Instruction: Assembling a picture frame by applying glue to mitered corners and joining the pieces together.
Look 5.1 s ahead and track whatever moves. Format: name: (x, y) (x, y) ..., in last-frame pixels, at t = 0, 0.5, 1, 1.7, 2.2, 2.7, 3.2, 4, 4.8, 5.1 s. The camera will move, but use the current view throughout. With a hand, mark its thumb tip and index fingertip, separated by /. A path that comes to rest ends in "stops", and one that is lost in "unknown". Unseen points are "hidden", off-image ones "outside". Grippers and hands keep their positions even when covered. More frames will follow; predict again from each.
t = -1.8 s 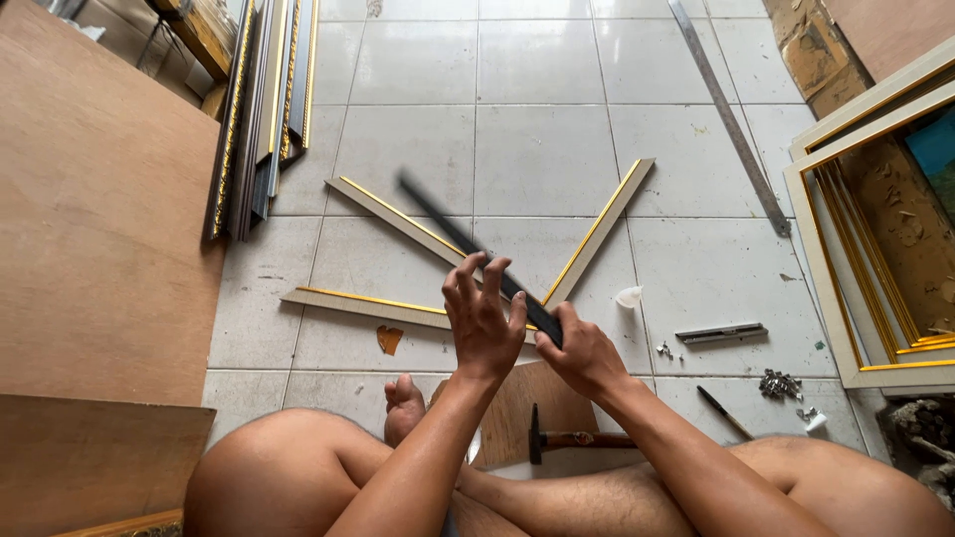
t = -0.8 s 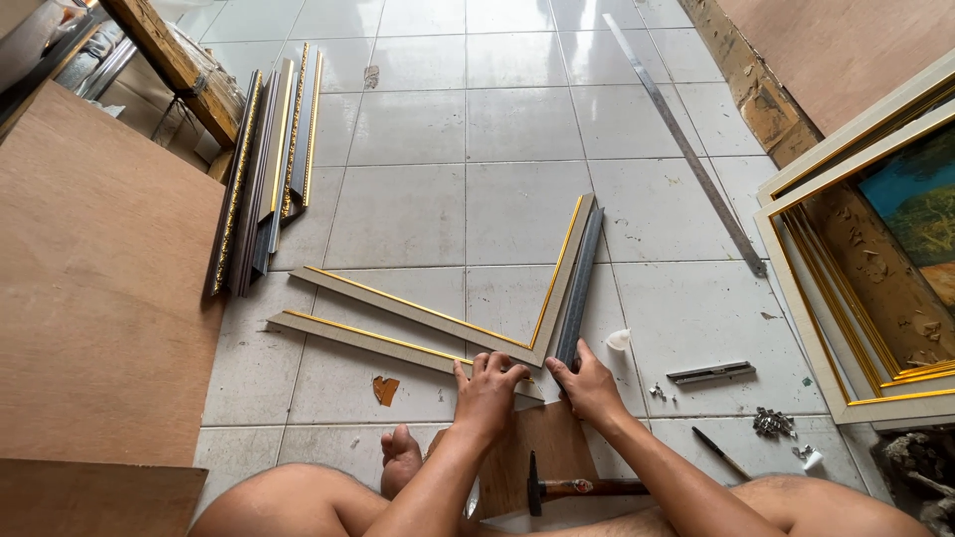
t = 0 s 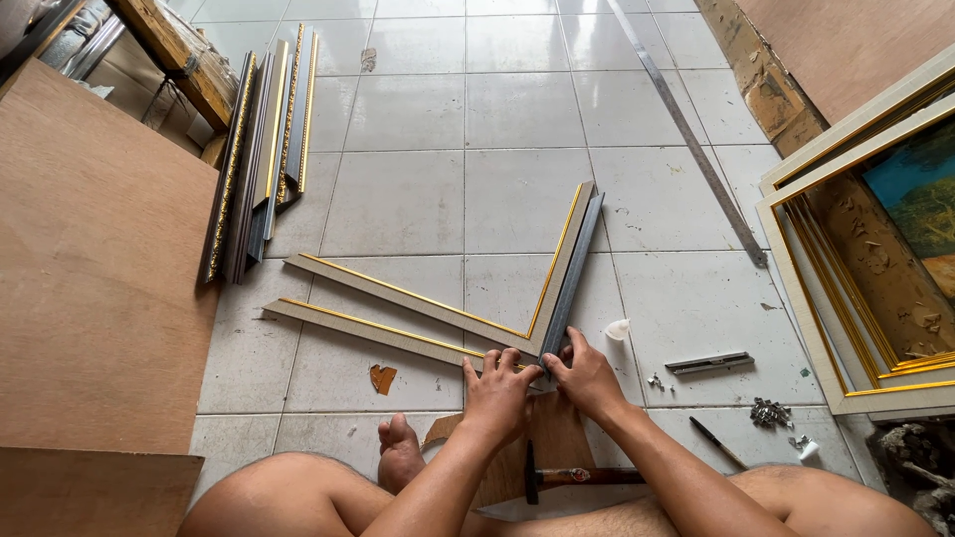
short gold-trimmed frame strip: (576, 279) (575, 278) (575, 279) (574, 279) (577, 278) (572, 273) (570, 266) (587, 296) (554, 260) (577, 275)
long gold-trimmed frame strip: (395, 339) (395, 337) (395, 338) (396, 338) (406, 322) (411, 322) stops
left hand: (529, 398)/(540, 373) (532, 404)/(538, 377) (533, 405)/(539, 377) (532, 405)/(539, 375) (516, 383)/(527, 361) (532, 378)/(535, 360) (533, 377)/(537, 356) (477, 305)/(447, 269) (541, 308)/(522, 302) (537, 383)/(527, 319)
right hand: (546, 355)/(565, 332) (545, 356)/(568, 330) (545, 356)/(568, 330) (543, 355)/(568, 330) (548, 354)/(573, 330) (552, 353)/(569, 329) (551, 349)/(556, 353) (635, 286)/(616, 287) (568, 317)/(557, 324) (566, 340)/(580, 322)

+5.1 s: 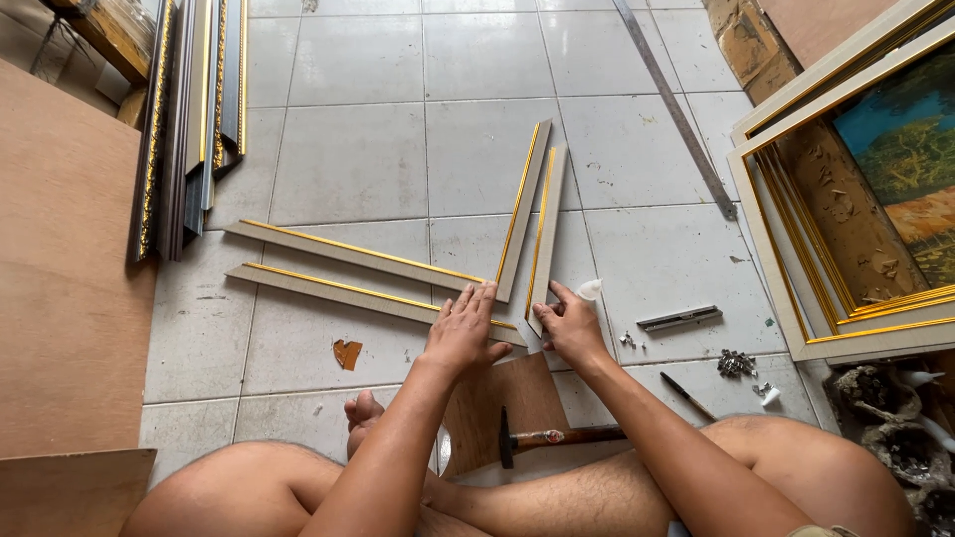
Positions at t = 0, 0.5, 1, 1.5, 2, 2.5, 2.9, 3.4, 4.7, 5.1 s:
small white glue bottle: (589, 291) (589, 291) (589, 291) (589, 291) (589, 291) (589, 291) (589, 291) (589, 291) (563, 323) (551, 341)
left hand: (507, 349)/(495, 284) (501, 342)/(503, 325) (502, 341)/(510, 321) (502, 340)/(509, 321) (502, 339)/(509, 321) (501, 340)/(504, 321) (502, 340)/(510, 323) (504, 341)/(513, 320) (507, 339)/(528, 331) (508, 341)/(529, 332)
right hand: (536, 304)/(550, 285) (528, 321)/(539, 306) (528, 316)/(539, 330) (530, 320)/(537, 332) (530, 319)/(538, 332) (530, 323)/(536, 336) (529, 325)/(534, 337) (525, 324)/(531, 337) (545, 326)/(549, 321) (548, 358)/(553, 348)

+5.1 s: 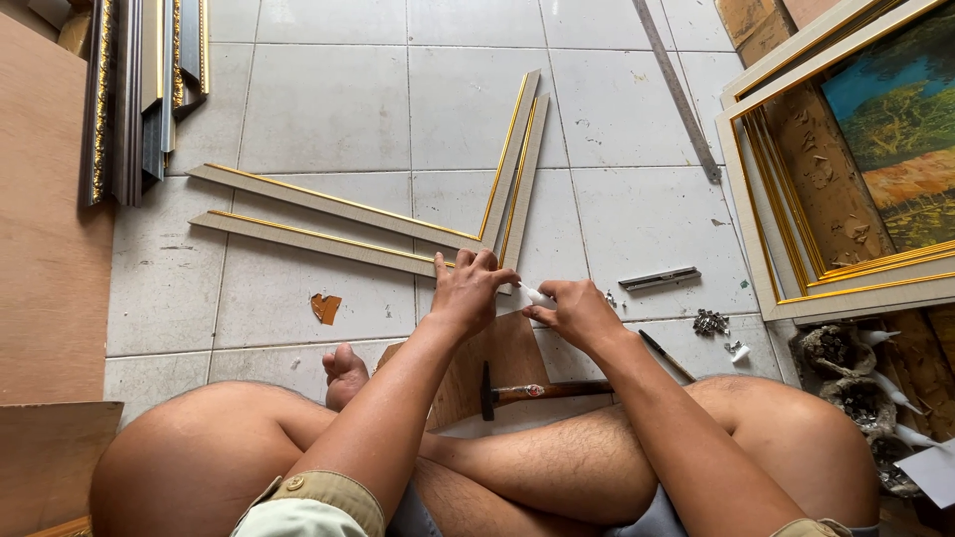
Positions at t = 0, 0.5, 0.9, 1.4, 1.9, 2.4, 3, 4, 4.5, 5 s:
small white glue bottle: (536, 295) (530, 301) (530, 301) (531, 300) (551, 279) (564, 256) stops
left hand: (492, 295)/(514, 286) (495, 296)/(514, 285) (496, 297)/(514, 287) (496, 297)/(513, 286) (494, 296)/(513, 287) (494, 297)/(512, 286) (493, 295)/(509, 288) (495, 295)/(508, 291) (501, 294)/(501, 295) (474, 305)/(476, 255)
right hand: (532, 312)/(537, 303) (527, 313)/(535, 307) (530, 313)/(535, 305) (534, 310)/(536, 305) (550, 285)/(550, 278) (563, 265)/(571, 240) (510, 292)/(525, 290) (531, 269)/(522, 285) (520, 256)/(521, 295) (524, 256)/(517, 286)

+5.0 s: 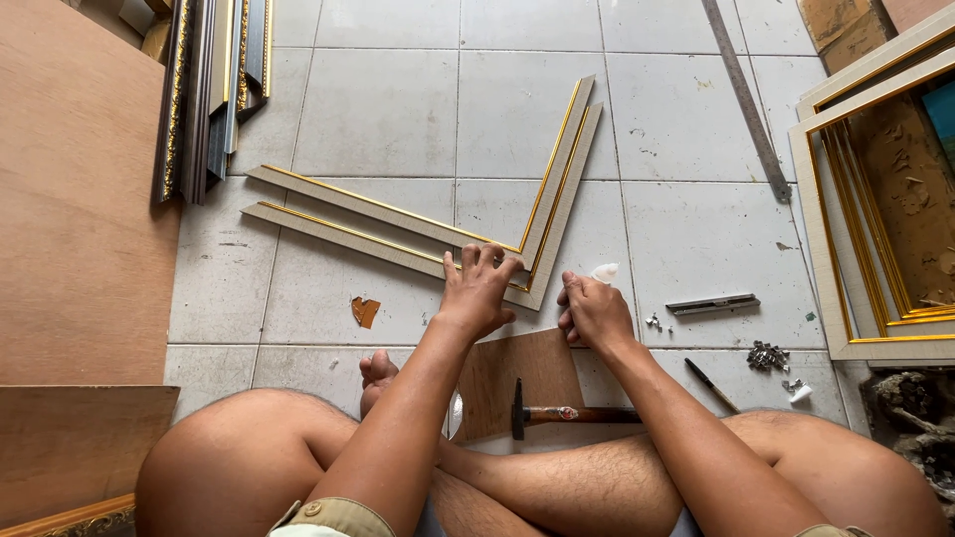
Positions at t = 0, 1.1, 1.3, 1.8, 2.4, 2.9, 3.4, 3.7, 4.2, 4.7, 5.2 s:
short gold-trimmed frame strip: (569, 204) (587, 224) (594, 254) (595, 295) (674, 254) (711, 258) (738, 277) (761, 319) (735, 420) (684, 461) (675, 470)
long gold-trimmed frame strip: (388, 254) (400, 276) (394, 298) (385, 319) (393, 183) (419, 135) (434, 136) (419, 134) (460, 155) (432, 157) (466, 157)
left hand: (512, 320)/(517, 269) (533, 325)/(530, 284) (523, 318)/(501, 310) (483, 353)/(448, 336) (484, 321)/(455, 270) (489, 289)/(468, 239) (496, 322)/(460, 229) (516, 339)/(519, 266) (497, 335)/(513, 290) (500, 338)/(504, 286) (498, 337)/(508, 295)
right hand: (568, 275)/(557, 305) (568, 280)/(557, 291) (566, 300)/(552, 316) (550, 351)/(548, 371) (538, 340)/(548, 353) (531, 318)/(538, 327) (523, 319)/(519, 292) (519, 324)/(518, 294) (513, 337)/(509, 301) (507, 348)/(521, 303) (499, 352)/(508, 295)

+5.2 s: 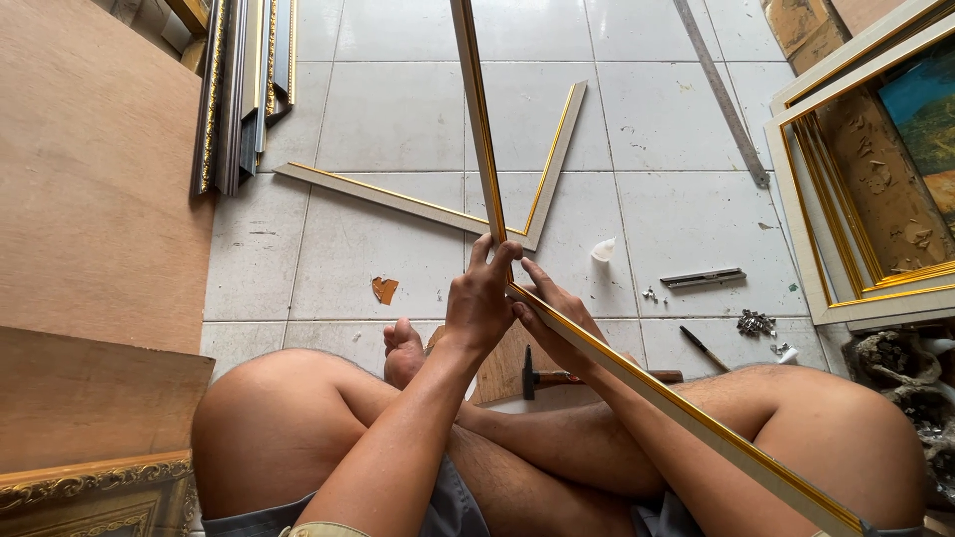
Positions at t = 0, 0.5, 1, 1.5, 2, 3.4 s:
short gold-trimmed frame strip: (675, 406) (664, 408) (636, 400) (612, 394) (590, 394) (583, 396)
long gold-trimmed frame strip: (480, 134) (481, 137) (463, 120) (472, 117) (483, 120) (497, 128)
small white glue bottle: (601, 254) (601, 254) (601, 254) (587, 244) (554, 280) (550, 283)
right hand: (513, 304)/(520, 257) (515, 300)/(524, 248) (654, 240)/(665, 202) (582, 251)/(582, 248) (548, 292)/(541, 273) (537, 293)/(539, 286)

